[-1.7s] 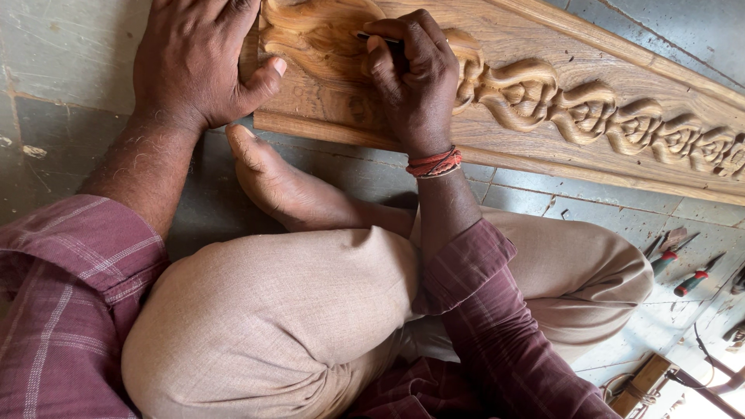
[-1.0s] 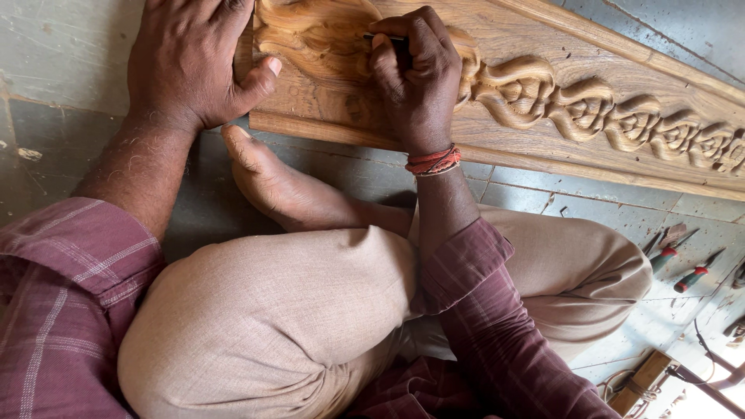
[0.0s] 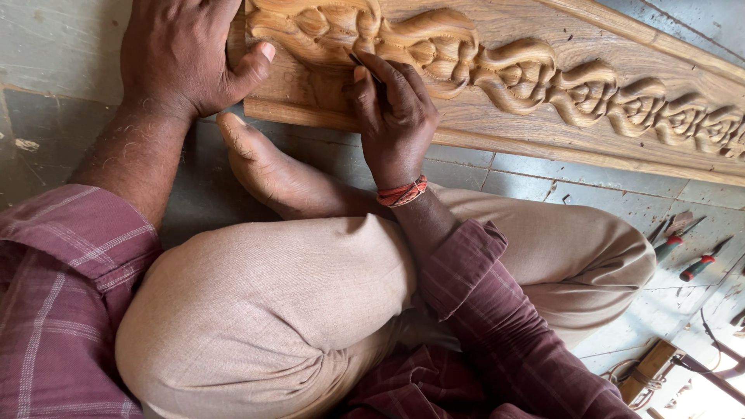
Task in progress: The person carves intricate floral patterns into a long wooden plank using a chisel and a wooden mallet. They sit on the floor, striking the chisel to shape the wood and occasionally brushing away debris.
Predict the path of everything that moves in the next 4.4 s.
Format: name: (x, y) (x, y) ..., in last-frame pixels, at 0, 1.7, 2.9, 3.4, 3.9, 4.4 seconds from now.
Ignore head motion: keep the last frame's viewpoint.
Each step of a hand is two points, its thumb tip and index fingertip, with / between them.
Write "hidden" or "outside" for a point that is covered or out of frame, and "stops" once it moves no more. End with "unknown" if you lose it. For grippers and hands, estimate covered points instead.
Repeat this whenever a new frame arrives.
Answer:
short steel carving blade: (359, 63) (344, 48) hidden (320, 41) stops
right hand: (361, 73)/(365, 54) (341, 53)/(342, 39) (381, 33)/(375, 27) (318, 43)/(319, 22) (306, 48)/(307, 29) (311, 45)/(312, 25)

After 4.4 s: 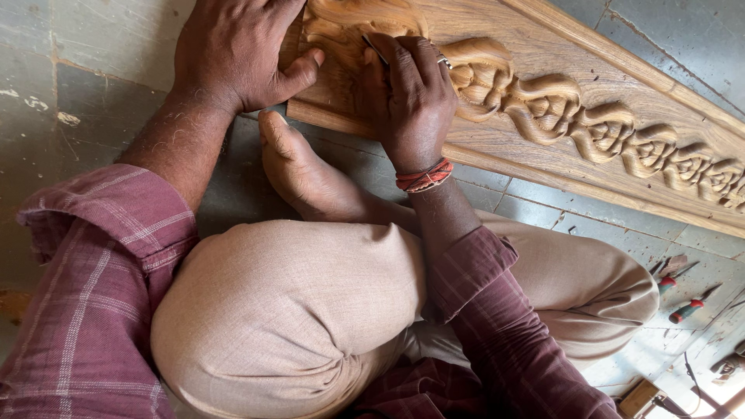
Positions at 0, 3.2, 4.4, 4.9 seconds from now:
left hand: (311, 59)/outside (308, 54)/outside (303, 68)/outside (314, 107)/(308, 96)
right hand: (371, 52)/(376, 33) (388, 49)/(390, 40) (488, 148)/(490, 140) (476, 117)/(468, 119)

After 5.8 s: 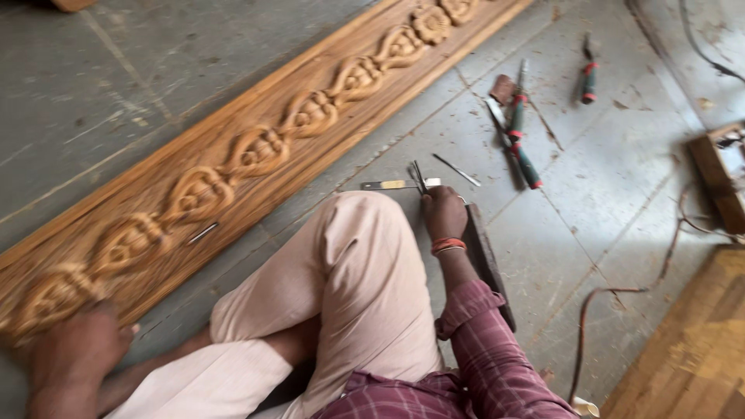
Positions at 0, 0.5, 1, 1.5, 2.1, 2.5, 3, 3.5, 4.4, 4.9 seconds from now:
long thin steel chisel: (420, 182) (425, 152) (233, 373) outside outside (45, 336) (58, 320) (61, 327) hidden hidden
dark wooden mallet bar: (490, 267) (490, 267) (490, 267) (473, 261) (486, 272) (484, 239) (228, 180) outside outside outside
left hand: (131, 331)/(106, 321) (220, 302)/(212, 280) (233, 378)/(249, 343) outside/(75, 409) (5, 204)/(2, 190) (57, 321)/(44, 324) (74, 300)/(58, 303) (73, 305)/(60, 309) (77, 291)/(55, 298) (67, 299)/(44, 302)
right hand: (426, 197)/(432, 194) (433, 173)/(428, 167) (303, 351)/(286, 340) (451, 249)/(491, 231) (483, 288)/(506, 278) (483, 243)/(478, 244) (281, 218)/(287, 185) (52, 320)/outside outside outside

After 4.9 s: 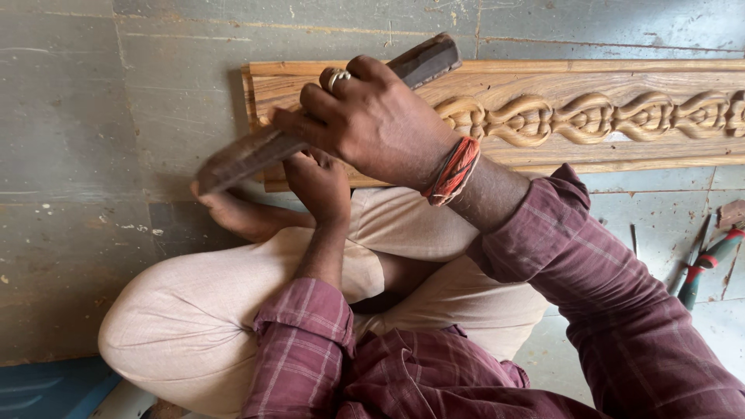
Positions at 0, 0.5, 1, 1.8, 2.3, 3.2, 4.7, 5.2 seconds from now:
long thin steel chisel: hidden (298, 132) (301, 120) (309, 105) (309, 93) (317, 90) hidden hidden
dark wooden mallet bar: (327, 115) (336, 101) (331, 91) (359, 76) (375, 62) (392, 65) (408, 104) (402, 137)
left hand: (315, 141)/(298, 131) (305, 132)/(293, 124) (308, 122)/(293, 111) (313, 109)/(309, 101) (322, 107)/(314, 97) (324, 104)/(314, 93) (363, 119)/(363, 109) unknown
right hand: (313, 134)/(275, 108) (319, 113)/(274, 78) (337, 96)/(302, 50) (367, 94)/(345, 25) (378, 84)/(365, 25) (388, 85)/(384, 23) (406, 171)/(418, 143) unknown

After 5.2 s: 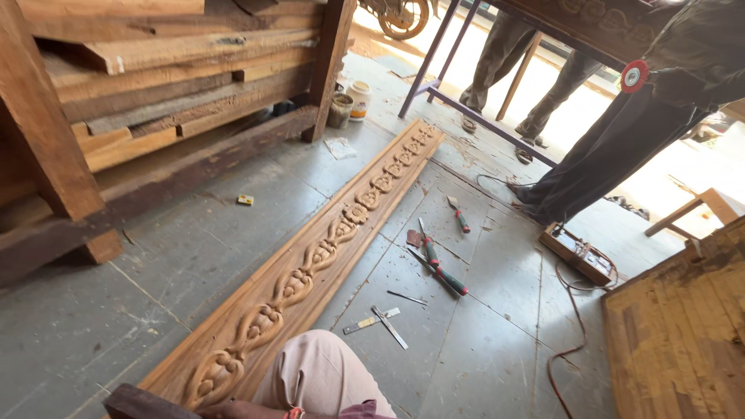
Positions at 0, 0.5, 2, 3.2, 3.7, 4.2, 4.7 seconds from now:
dark wooden mallet bar: outside outside (104, 411) (94, 416) (88, 418) (96, 403) (93, 418)

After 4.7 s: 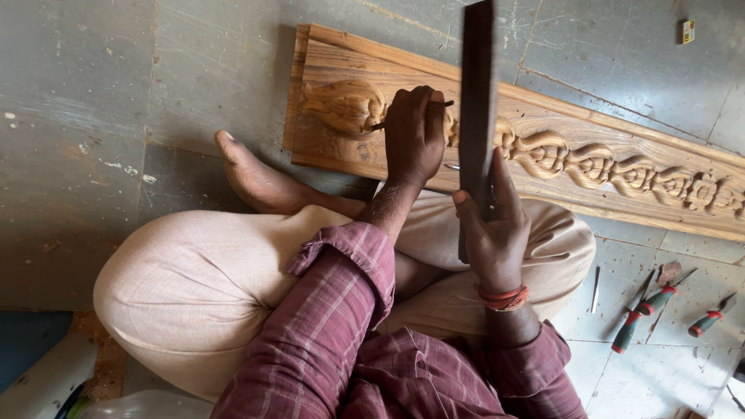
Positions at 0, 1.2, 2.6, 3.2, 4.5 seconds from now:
long thin steel chisel: (412, 115) (415, 127) (385, 50) (389, 73) (383, 74)
dark wooden mallet bar: (475, 126) (488, 131) (490, 154) (516, 132) (490, 106)
left hand: (439, 93)/(437, 110) (442, 118)/(433, 135) (386, 75)/(399, 55) (379, 79)/(389, 70) (382, 72)/(388, 65)
right hand: (455, 193)/(500, 149) (440, 202)/(488, 159) (458, 201)/(483, 164) (473, 192)/(508, 155) (458, 124)/(503, 76)

